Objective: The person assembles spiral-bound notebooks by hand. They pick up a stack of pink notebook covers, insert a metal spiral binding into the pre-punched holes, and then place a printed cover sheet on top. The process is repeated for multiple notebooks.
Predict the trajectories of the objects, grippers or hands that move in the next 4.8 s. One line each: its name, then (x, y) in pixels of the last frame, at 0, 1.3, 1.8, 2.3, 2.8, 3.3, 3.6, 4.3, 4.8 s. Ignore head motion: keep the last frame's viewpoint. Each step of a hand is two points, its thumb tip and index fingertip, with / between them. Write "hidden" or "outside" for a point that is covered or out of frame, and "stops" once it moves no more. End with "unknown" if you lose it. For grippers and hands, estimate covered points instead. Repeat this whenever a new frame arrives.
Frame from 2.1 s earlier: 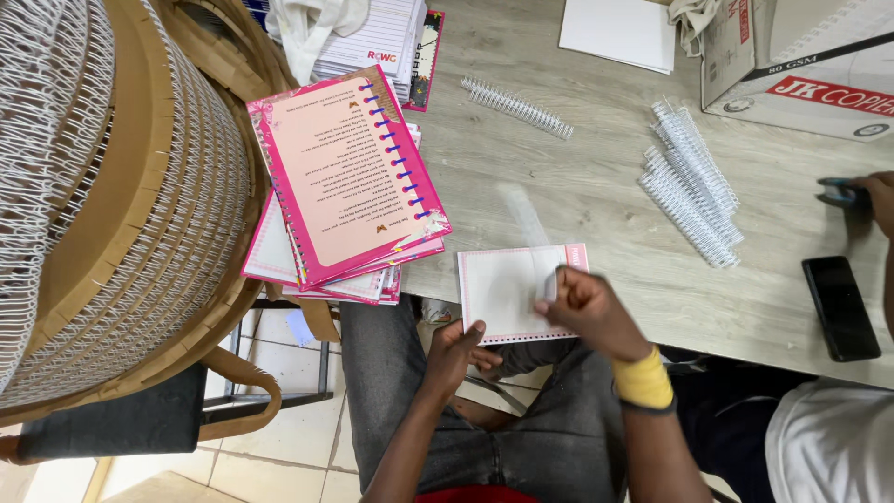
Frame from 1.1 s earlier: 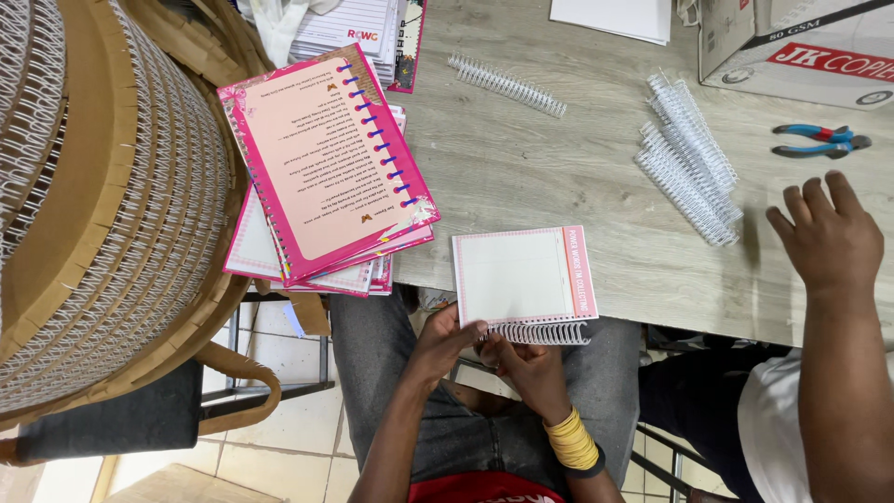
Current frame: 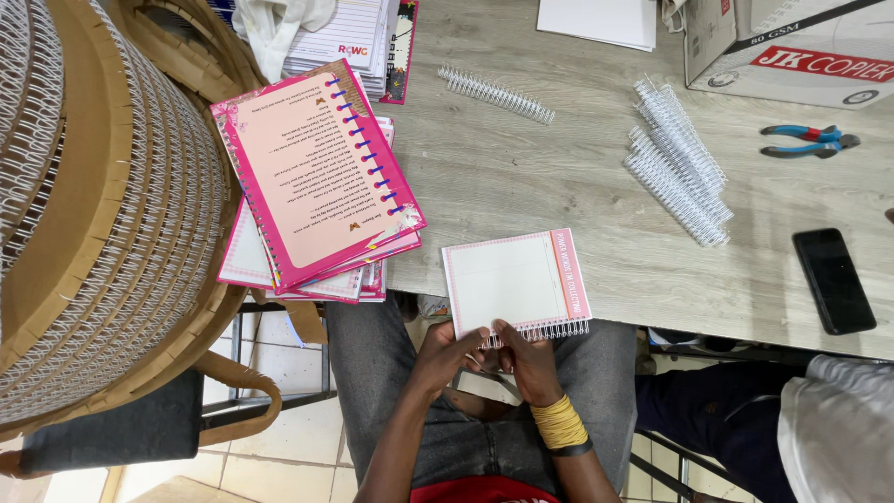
white and pink punched page stack: (515, 284) (509, 279) (510, 280) (510, 281) (506, 279) (506, 281) (506, 282) (567, 279) (521, 295)
white wire spiral binding: (531, 333) (509, 329) (507, 329) (506, 329) (505, 326) (501, 327) (502, 331) (581, 325) (539, 341)
left hand: (489, 331)/(487, 339) (470, 318)/(464, 328) (456, 315)/(453, 330) (471, 324)/(464, 320) (474, 331)/(462, 325) (482, 331)/(468, 319) (472, 329)/(465, 335) (499, 358)/(506, 334) (488, 324)/(493, 338)
right hand: (496, 324)/(499, 348) (568, 320)/(565, 326) (568, 306)/(561, 348) (538, 321)/(525, 341) (550, 313)/(541, 335) (541, 317)/(534, 330) (540, 312)/(534, 335) (568, 316)/(566, 308) (524, 351)/(524, 350)

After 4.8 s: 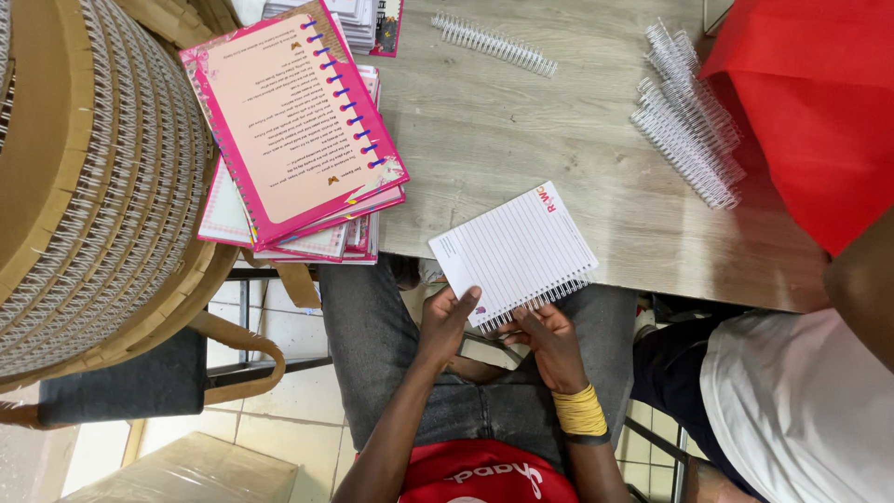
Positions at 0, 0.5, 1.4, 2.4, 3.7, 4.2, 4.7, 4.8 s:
white and pink punched page stack: (514, 253) (502, 251) (530, 258) (518, 212) stops
white wire spiral binding: (535, 302) (538, 303) (570, 306) (528, 280) stops
pink cover with printed text and quote: (293, 120) (293, 120) (293, 120) (296, 110) (539, 288) (538, 295) (568, 284) (568, 284)
colorful butterfly RCWG cover: hidden hidden hidden hidden (540, 207) (472, 264) (487, 267) (487, 267)
left hand: (480, 283)/(486, 298) (479, 285)/(484, 295) (476, 305)/(485, 323) (405, 169)/(390, 155) (507, 331)/(496, 321) (453, 297)/(465, 276) (450, 300)/(467, 276) (455, 305)/(475, 282)
right hand: (520, 312)/(521, 311) (520, 318)/(525, 315) (581, 279)/(570, 294) (494, 283)/(495, 251) (564, 318)/(565, 301) (573, 322)/(565, 301) (591, 317)/(588, 292) (584, 323)/(583, 294)

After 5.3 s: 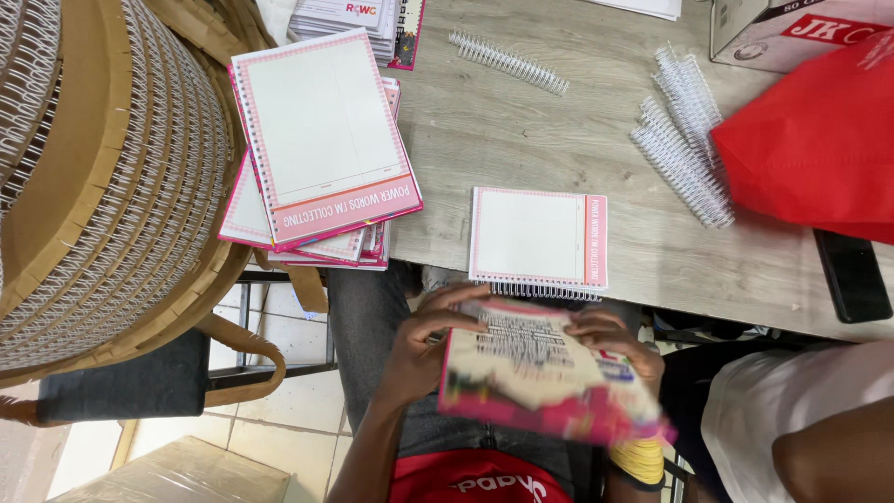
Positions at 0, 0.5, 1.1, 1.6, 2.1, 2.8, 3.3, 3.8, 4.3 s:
white and pink punched page stack: (539, 238) (539, 238) (539, 238) (539, 238) (539, 238) (539, 238) (539, 238) (532, 229) (505, 245)
white wire spiral binding: (539, 292) (539, 292) (539, 292) (539, 292) (539, 292) (539, 292) (539, 292) (531, 290) (549, 264)
pink cover with printed text and quote: (545, 370) (554, 311) (601, 362) (511, 339) (515, 309) (583, 237) (571, 235) (663, 244) (679, 266)
colorful butterfly RCWG cover: (538, 335) (492, 260) (489, 308) (580, 274) (443, 287) (627, 205) (585, 218) hidden hidden
left hand: (469, 327)/(485, 324) (470, 324)/(487, 310) (453, 312)/(462, 306) (468, 336)/(479, 305) (444, 302)/(452, 295) (530, 246)/(527, 222) (513, 240)/(495, 216) (490, 272)/(498, 293) (530, 317)/(534, 317)
right hand: (587, 356)/(577, 346) (576, 347)/(579, 336) (594, 363)/(606, 330) (575, 322)/(579, 305) (549, 330)/(544, 315) (612, 257)/(625, 224) (574, 259)/(582, 239) (650, 282)/(676, 257) (676, 301)/(692, 288)

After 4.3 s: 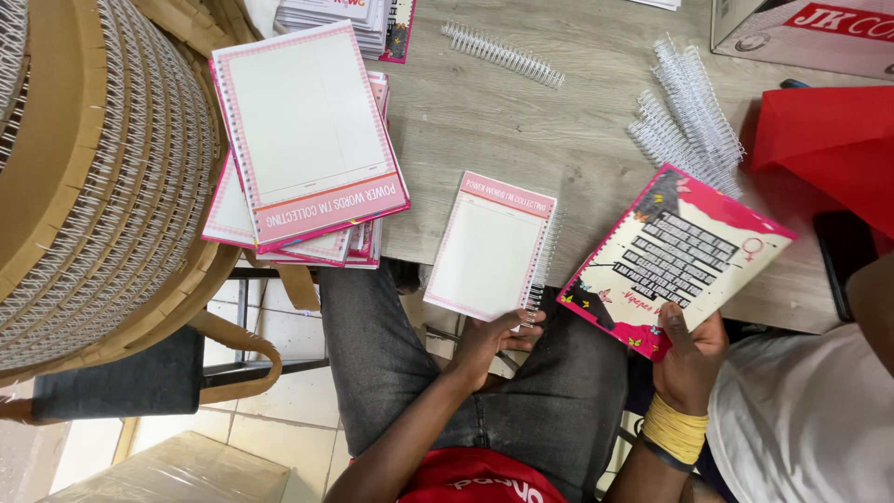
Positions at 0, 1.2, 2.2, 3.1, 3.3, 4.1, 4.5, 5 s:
white and pink punched page stack: (490, 246) (490, 247) (505, 260) (518, 263) (517, 269) (514, 268) (514, 267) (554, 196)
white wire spiral binding: (542, 261) (542, 264) (565, 269) (548, 311) (534, 320) (524, 319) (522, 319) (568, 249)
pink cover with printed text and quote: (675, 261) (600, 282) (589, 276) (503, 216) (506, 217) (508, 214) (504, 214) (479, 199)
left hand: (523, 314)/(527, 314) (525, 317)/(520, 308) (527, 323)/(527, 287) (498, 323)/(480, 293) (488, 317)/(471, 289) (485, 317)/(462, 281) (484, 317)/(464, 282) (452, 305)/(465, 295)
right hand: (671, 298)/(687, 285) (617, 300)/(615, 299) (589, 306)/(578, 291) (512, 319)/(515, 334) (516, 323)/(513, 336) (561, 309)/(558, 319) (558, 311)/(554, 317) (588, 220)/(582, 220)

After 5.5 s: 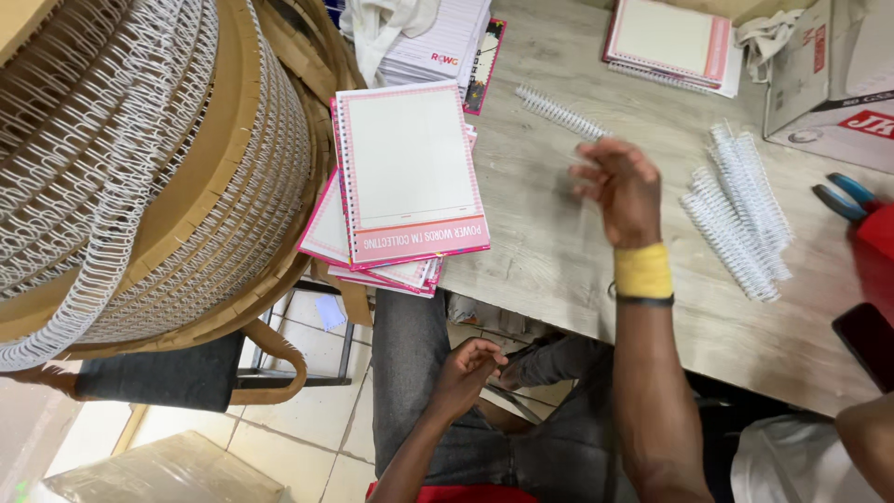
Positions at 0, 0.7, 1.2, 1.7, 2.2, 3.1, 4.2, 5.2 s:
white and pink punched page stack: (411, 170) (411, 170) (387, 170) (374, 142) (607, 251) (540, 355) (587, 292) (547, 287)
left hand: (496, 358)/(501, 353) (338, 274)/(324, 257) (320, 243)/(319, 222) (310, 200)/(269, 179) (532, 281)/(522, 222) (487, 331)/(493, 322) (545, 268)/(544, 256) (492, 323)/(503, 329)
right hand: (610, 143)/(603, 142) (486, 281)/(484, 237) (463, 315)/(450, 254) (501, 339)/(483, 329) (607, 378)/(666, 350) (583, 387)/(581, 388) (642, 309)/(643, 300) (608, 204)/(618, 186)

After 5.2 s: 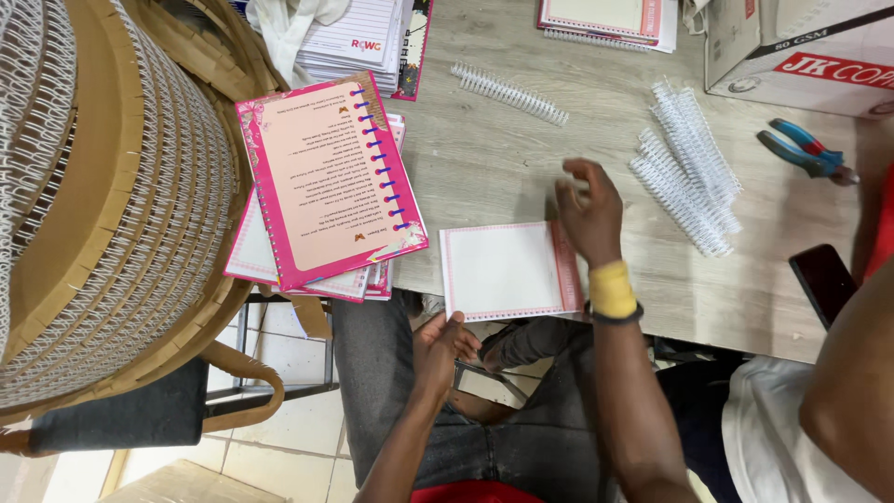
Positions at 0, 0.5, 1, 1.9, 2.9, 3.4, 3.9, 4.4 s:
white wire spiral binding: (510, 95) (491, 122) (546, 130) (576, 102) (530, 346) (522, 343) (533, 324) (530, 322)
white wire spiral binding: hidden hidden (540, 142) (562, 159) stops
left hand: (459, 315)/(471, 320) (469, 316)/(481, 328) (469, 317)/(480, 325) (469, 316)/(477, 323) (464, 306)/(472, 318) (466, 308)/(473, 321) (478, 315)/(479, 325) (488, 326)/(483, 331)
right hand: (559, 180)/(567, 160) (509, 128)/(511, 113) (583, 153)/(588, 126) (601, 121)/(583, 115) (486, 336)/(490, 333) (484, 329)/(489, 328) (497, 325)/(506, 343) (490, 314)/(489, 341)

